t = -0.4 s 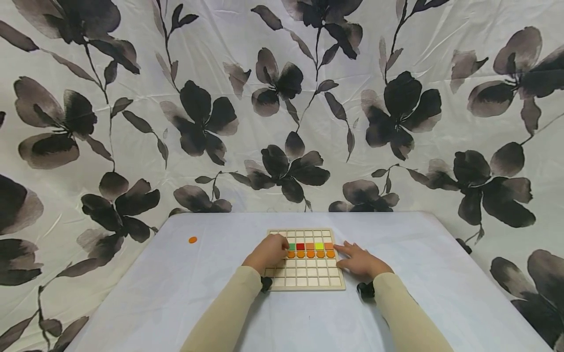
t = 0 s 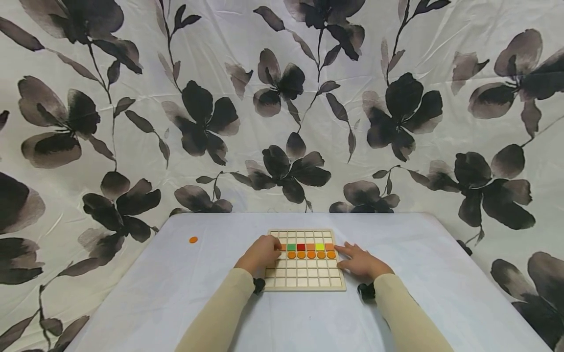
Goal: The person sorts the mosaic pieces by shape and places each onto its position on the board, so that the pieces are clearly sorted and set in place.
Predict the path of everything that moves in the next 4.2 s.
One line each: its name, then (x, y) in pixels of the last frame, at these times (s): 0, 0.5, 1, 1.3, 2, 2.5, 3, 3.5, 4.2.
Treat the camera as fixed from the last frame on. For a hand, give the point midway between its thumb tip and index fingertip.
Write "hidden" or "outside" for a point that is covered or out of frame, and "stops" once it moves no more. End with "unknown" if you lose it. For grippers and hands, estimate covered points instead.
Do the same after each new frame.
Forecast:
left hand: (273, 250) (263, 250) (249, 248) (240, 246) (219, 245) (208, 241) (200, 238) (197, 242) (193, 242)

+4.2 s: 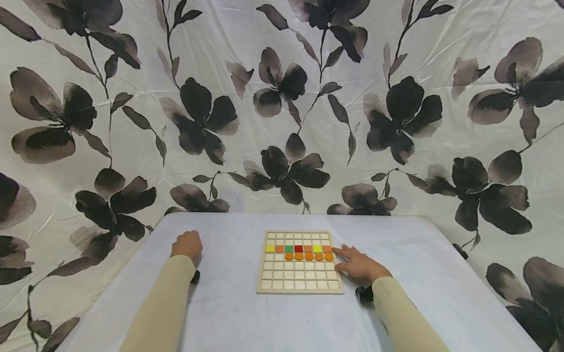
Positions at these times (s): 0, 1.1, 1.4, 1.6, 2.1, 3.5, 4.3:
orange round mosaic piece: hidden hidden hidden (226, 247) (234, 246) (271, 252) (282, 253)
left hand: (189, 243) (207, 246) (214, 245) (217, 244) (226, 244) (266, 251) (274, 252)

